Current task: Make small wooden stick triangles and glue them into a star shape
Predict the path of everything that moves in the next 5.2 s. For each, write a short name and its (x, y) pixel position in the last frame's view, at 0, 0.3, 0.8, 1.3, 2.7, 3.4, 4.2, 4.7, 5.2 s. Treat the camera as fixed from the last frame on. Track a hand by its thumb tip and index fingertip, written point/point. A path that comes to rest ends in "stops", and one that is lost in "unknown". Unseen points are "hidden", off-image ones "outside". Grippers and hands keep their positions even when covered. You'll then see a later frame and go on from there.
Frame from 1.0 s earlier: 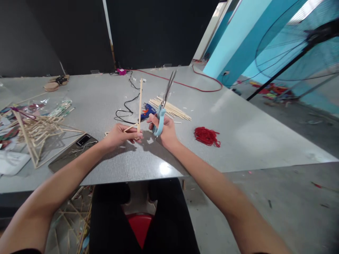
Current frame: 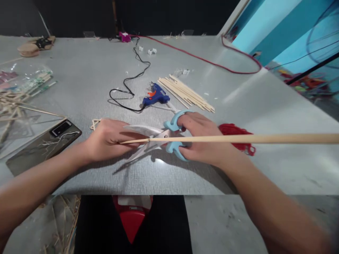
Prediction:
light blue handled scissors: (165, 136) (163, 138) (161, 140) (160, 138) (160, 137) (159, 137) (159, 140) (160, 144) (161, 145)
long wooden stick: (222, 139) (213, 152) (209, 115) (213, 157) (214, 160) (214, 157) (211, 177) (221, 193) (225, 193)
small wooden stick triangle: (132, 142) (135, 143) (136, 140) (135, 140) (135, 139) (135, 140) (135, 143) (134, 148) (134, 151)
left hand: (143, 146)/(148, 147) (143, 146)/(148, 148) (145, 145)/(149, 147) (141, 142)/(148, 145) (141, 143)/(147, 143) (141, 146)/(147, 143) (138, 146)/(145, 147) (137, 151)/(145, 151) (138, 154)/(147, 156)
right hand: (171, 142)/(176, 134) (173, 142)/(177, 135) (168, 145)/(175, 137) (167, 143)/(172, 135) (170, 143)/(173, 134) (169, 141)/(172, 134) (170, 143)/(172, 136) (171, 145)/(170, 137) (171, 145)/(168, 138)

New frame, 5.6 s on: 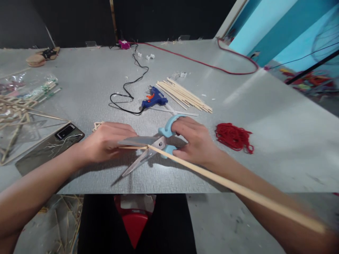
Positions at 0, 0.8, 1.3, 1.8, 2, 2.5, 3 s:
light blue handled scissors: (160, 144) (166, 139) (174, 141) (175, 139) (175, 137) (171, 136) (174, 134)
long wooden stick: (225, 183) (270, 138) (212, 129) (210, 127) (210, 127) (202, 126) (200, 128)
small wooden stick triangle: (132, 147) (135, 127) (135, 126) (132, 126) (133, 127) (130, 128) (127, 124)
left hand: (137, 150)/(142, 154) (150, 139)/(140, 152) (149, 141)/(142, 151) (146, 140)/(139, 152) (147, 141)/(137, 153) (146, 143)/(139, 151) (145, 132)/(144, 151)
right hand: (166, 143)/(166, 138) (164, 142)/(170, 140) (165, 143)/(166, 135) (165, 144)/(163, 133) (164, 143)/(164, 134) (160, 145)/(158, 136) (160, 142)/(166, 141)

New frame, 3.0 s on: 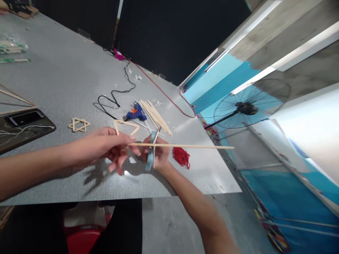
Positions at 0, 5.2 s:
light blue handled scissors: (152, 147) (135, 149)
long wooden stick: (181, 146) (163, 143)
left hand: (141, 141)/(133, 156) (141, 143)/(115, 167)
right hand: (139, 151)/(145, 151) (105, 164)/(120, 159)

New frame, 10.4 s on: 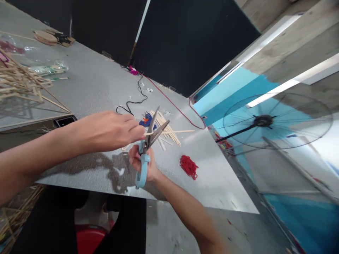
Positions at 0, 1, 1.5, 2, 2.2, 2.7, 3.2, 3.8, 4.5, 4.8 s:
long wooden stick: (167, 132) (154, 95) (151, 116) (152, 123) (149, 126) (155, 133) (170, 117) (145, 121) (160, 117) (152, 118)
short wooden stick piece: hidden hidden hidden hidden hidden hidden (127, 114) (133, 126) (132, 125) (129, 122)
left hand: (137, 136)/(130, 141) (130, 108)/(124, 128) (132, 126)/(133, 132) (135, 126)/(132, 132) (136, 131)/(132, 139) (140, 138)/(137, 147) (136, 112)/(122, 124) (141, 133)/(139, 134) (140, 131)/(138, 129) (138, 129)/(135, 128)

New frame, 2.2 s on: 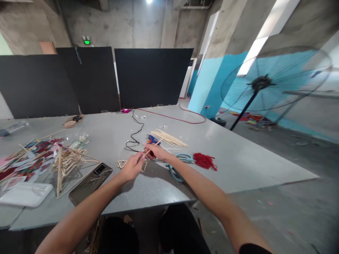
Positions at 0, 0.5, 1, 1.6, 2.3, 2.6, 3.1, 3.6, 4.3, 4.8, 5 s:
long wooden stick: (151, 148) (157, 151) (163, 135) (148, 146) (155, 139) (151, 142) (152, 145) (153, 142) (154, 146) stops
short wooden stick piece: hidden hidden (135, 148) (142, 153) (141, 152) (139, 152) (140, 153) (142, 150) (145, 154) (142, 151) (142, 162)
left hand: (145, 155)/(146, 161) (149, 158)/(151, 165) (140, 144)/(135, 155) (149, 154)/(149, 156) (148, 154)/(147, 153) (146, 153)/(145, 153) (147, 153)/(145, 154) (148, 151)/(147, 152) (149, 155)/(149, 159) (146, 149)/(146, 152) (148, 153)/(148, 157)
right hand: (142, 142)/(151, 156) (150, 145)/(159, 157) (155, 141)/(153, 140) (147, 143)/(138, 147) (152, 140)/(149, 144) (146, 148)/(144, 152) (147, 149)/(148, 154) (147, 147)/(146, 152) (147, 150)/(148, 154) (156, 136)/(153, 146) (151, 140)/(152, 150)

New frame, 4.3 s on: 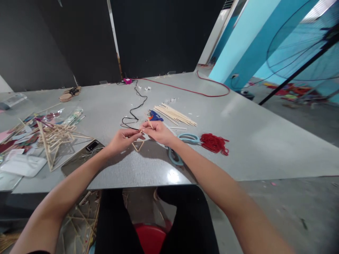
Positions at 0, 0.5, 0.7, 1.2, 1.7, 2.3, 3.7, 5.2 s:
long wooden stick: (149, 123) (151, 126) (152, 124) (145, 130) (144, 129) (149, 133) (141, 133) (153, 145)
short wooden stick piece: (138, 133) (135, 130) (133, 142) hidden hidden hidden hidden hidden
left hand: (143, 134)/(144, 138) (138, 127)/(140, 131) (141, 132)/(142, 136) (144, 140)/(143, 146) (144, 137)/(144, 140) (149, 150)/(148, 149) (146, 143)/(145, 144) (155, 158)/(153, 160)
right hand: (139, 129)/(142, 133) (153, 111)/(149, 124) (146, 117)/(147, 129) (138, 123)/(138, 133) (143, 119)/(142, 127) (151, 118)/(144, 130) (138, 133)/(141, 135) (150, 150)/(155, 144)

